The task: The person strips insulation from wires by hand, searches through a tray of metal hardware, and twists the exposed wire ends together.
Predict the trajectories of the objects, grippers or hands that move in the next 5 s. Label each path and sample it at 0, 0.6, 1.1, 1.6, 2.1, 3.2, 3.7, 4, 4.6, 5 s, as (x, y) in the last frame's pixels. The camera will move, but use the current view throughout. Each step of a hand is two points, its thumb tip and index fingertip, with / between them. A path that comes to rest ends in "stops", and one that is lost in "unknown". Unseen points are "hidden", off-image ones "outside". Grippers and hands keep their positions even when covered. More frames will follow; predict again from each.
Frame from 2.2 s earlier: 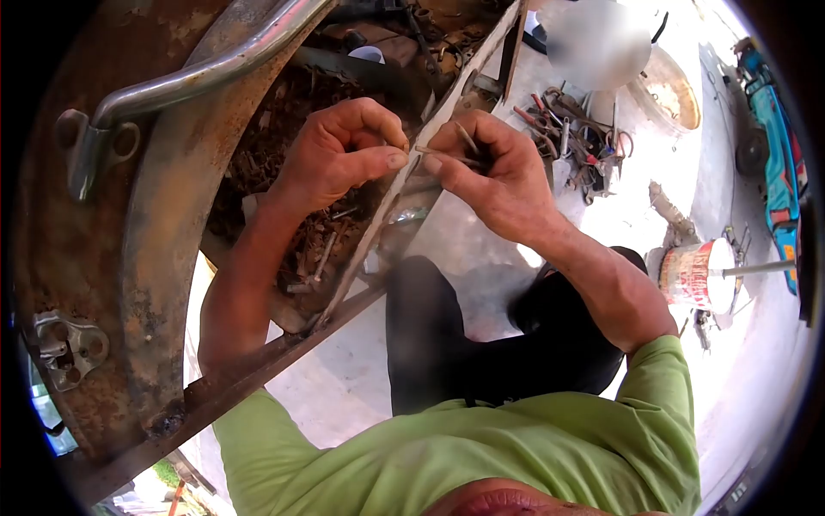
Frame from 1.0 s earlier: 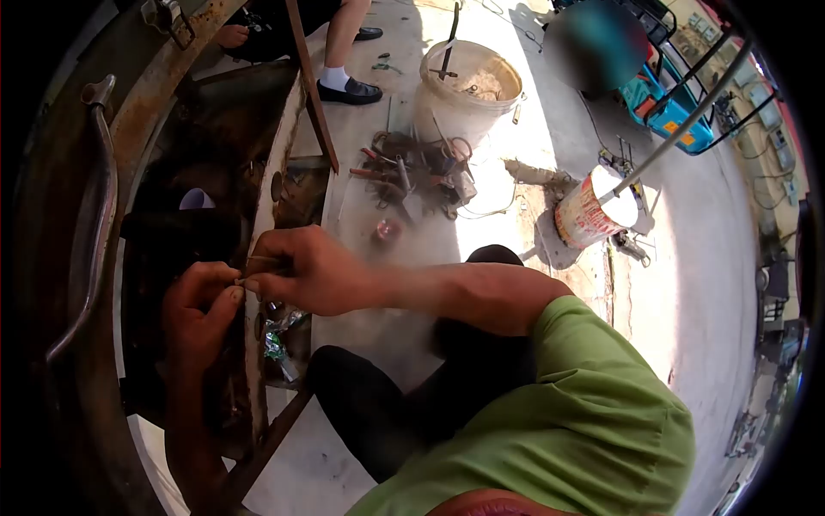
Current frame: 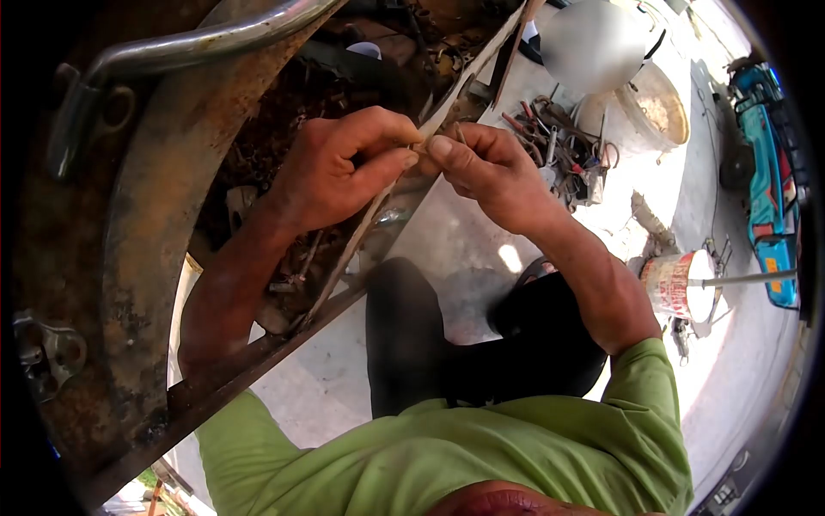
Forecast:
right hand: (437, 146)/(427, 171) (433, 158)/(443, 154) (440, 158)/(447, 147) (447, 155)/(446, 154) (444, 145)/(435, 169) (436, 154)/(437, 158) (436, 156)/(439, 153) (436, 157)/(438, 152) (435, 156)/(441, 149) (439, 151)/(436, 159)

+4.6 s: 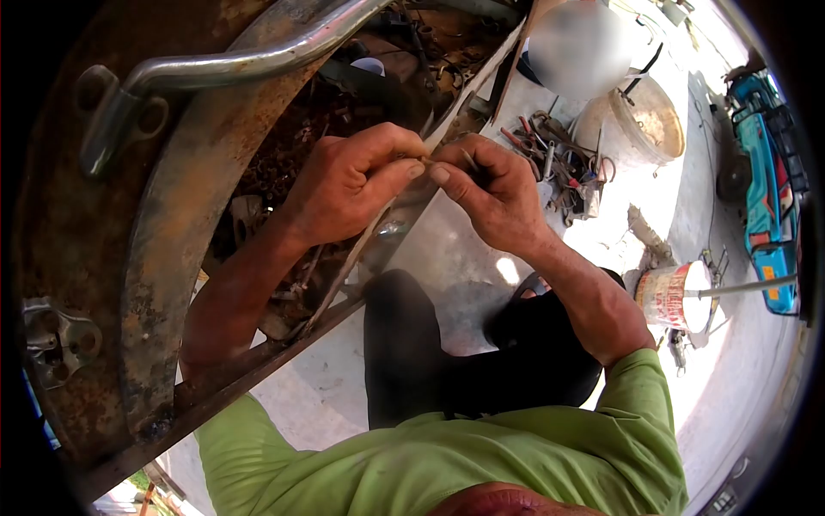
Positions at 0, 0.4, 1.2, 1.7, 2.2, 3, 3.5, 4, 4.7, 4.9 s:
short thin rusty wire pieces: (431, 161) (429, 161) (432, 166) (430, 167) (432, 164) (430, 164) (434, 172) (440, 169) (450, 155) (447, 163)
left hand: (409, 167)/(417, 152) (411, 168)/(424, 150) (412, 168)/(425, 151) (411, 170)/(425, 150) (420, 179)/(410, 155) (415, 171)/(416, 167) (408, 162)/(403, 167) (415, 145)/(395, 180) (419, 172)/(408, 165) (423, 187)/(417, 171)
right hand: (435, 173)/(440, 166) (438, 168)/(435, 176) (442, 166)/(435, 176) (441, 167)/(436, 183) (438, 175)/(438, 166) (435, 182)/(441, 176) (449, 169)/(440, 202) (443, 175)/(445, 163) (458, 149)/(445, 163) (456, 153)/(437, 168)

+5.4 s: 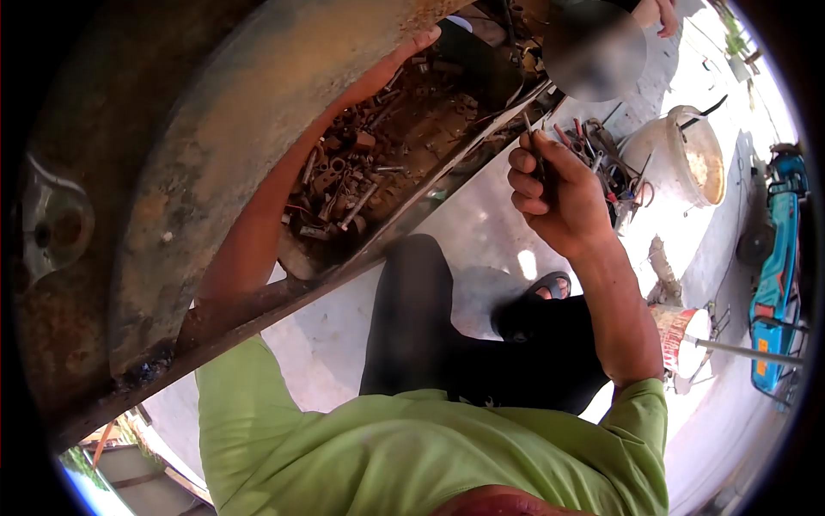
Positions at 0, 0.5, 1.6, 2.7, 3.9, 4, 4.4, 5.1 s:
short thin rusty wire pieces: (534, 139) (537, 141) (522, 146) (520, 148) (514, 144) (515, 144) (521, 145) (514, 145)
left hand: (446, 40)/(441, 40) (416, 93)/(413, 91) (385, 103)/(368, 97) (415, 121)/(423, 107) (396, 121)/(403, 109) (403, 130)/(407, 123) (392, 105)/(397, 97) (381, 102)/(382, 93)
right hand: (540, 135)/(528, 144) (546, 135)/(532, 143) (531, 145)/(518, 155) (532, 148)/(519, 158) (525, 141)/(513, 151) (525, 141)/(515, 152) (532, 143)/(521, 152) (524, 142)/(516, 157)

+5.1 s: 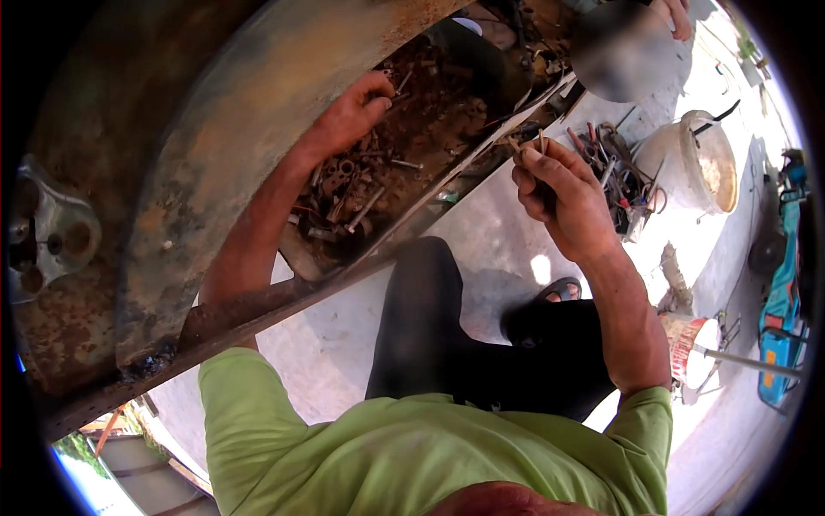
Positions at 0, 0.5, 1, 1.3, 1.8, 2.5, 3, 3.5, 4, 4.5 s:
short thin rusty wire pieces: (521, 150) (509, 151) (510, 151) (512, 151) (512, 153) (508, 149) (505, 147) (502, 147) (502, 144) (508, 136)
left hand: (389, 105)/(391, 96) (402, 135)/(407, 130) (402, 115)/(401, 109) (397, 116)/(400, 109) (423, 102)/(430, 92) (431, 107)/(447, 95) (429, 106)/(436, 99) (429, 107)/(435, 100) (444, 109)/(441, 102) (492, 120)/(496, 116)

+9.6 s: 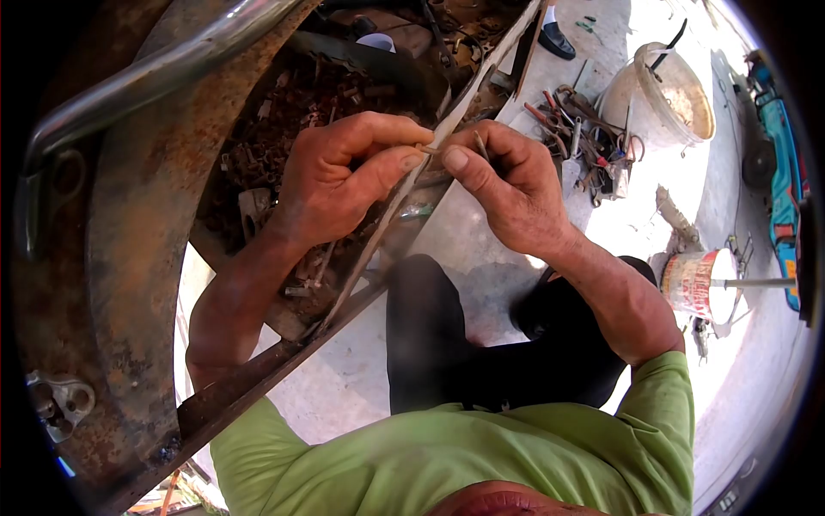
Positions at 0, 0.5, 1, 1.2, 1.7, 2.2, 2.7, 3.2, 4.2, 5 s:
short thin rusty wire pieces: (434, 150) (435, 152) (434, 155) (431, 156) (432, 159) (432, 166) (433, 169) stops
left hand: (411, 158)/(420, 139) (412, 159)/(419, 137) (409, 162)/(417, 143) (408, 161)/(416, 144) (410, 166)/(417, 150) (413, 169)/(425, 150) (407, 176)/(421, 155) (410, 178)/(419, 154) (413, 179)/(425, 158) (415, 179)/(428, 159)
right hand: (448, 156)/(452, 167) (446, 155)/(451, 174) (442, 158)/(452, 178) (442, 161)/(453, 173) (441, 159)/(450, 178) (448, 152)/(443, 191) (445, 152)/(446, 196) (447, 168)/(439, 183) (450, 162)/(439, 192) (446, 157)/(445, 198)

